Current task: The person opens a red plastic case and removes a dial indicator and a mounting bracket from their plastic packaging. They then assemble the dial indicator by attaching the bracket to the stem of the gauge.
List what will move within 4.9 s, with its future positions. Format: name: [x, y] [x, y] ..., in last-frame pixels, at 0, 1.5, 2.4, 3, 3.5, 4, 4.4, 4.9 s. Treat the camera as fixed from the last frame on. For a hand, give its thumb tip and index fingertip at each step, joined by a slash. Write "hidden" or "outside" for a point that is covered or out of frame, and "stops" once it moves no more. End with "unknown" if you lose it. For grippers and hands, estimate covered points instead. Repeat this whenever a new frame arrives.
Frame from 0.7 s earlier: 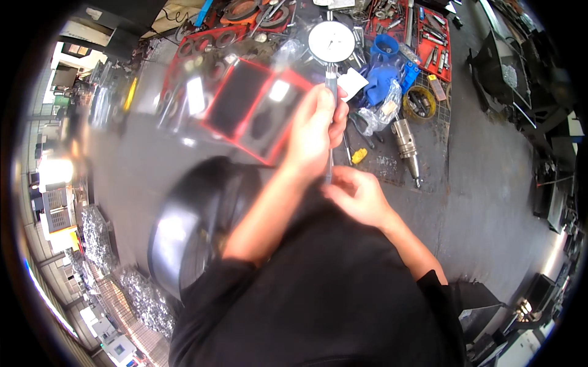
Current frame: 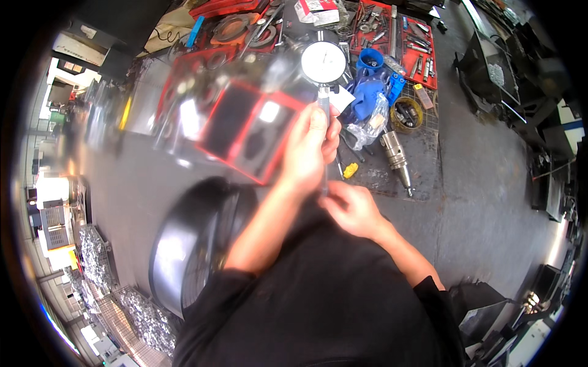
dial indicator with long metal stem: [323, 97] [271, 127] [326, 107] [334, 111] [340, 108] [334, 115] [334, 114] [326, 114]
small white plastic box: [269, 112] [269, 112] hidden hidden hidden hidden [274, 110] [278, 134]
left hand: [319, 107]/[338, 112] [273, 155]/[272, 150] [274, 113]/[271, 109] [275, 112]/[266, 107] [273, 118]/[268, 109] [268, 114]/[266, 111] [267, 117]/[266, 109] [275, 148]/[275, 139]

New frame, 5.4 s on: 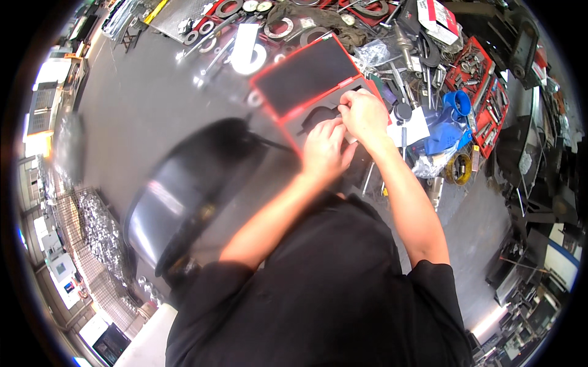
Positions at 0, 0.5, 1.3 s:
small white plastic box: [350, 137] [346, 143] [375, 179]
left hand: [354, 144]/[345, 127] [343, 161]/[336, 130] [369, 189]/[379, 163]
right hand: [341, 107]/[344, 103] [343, 156]/[354, 138] [377, 183]/[374, 171]

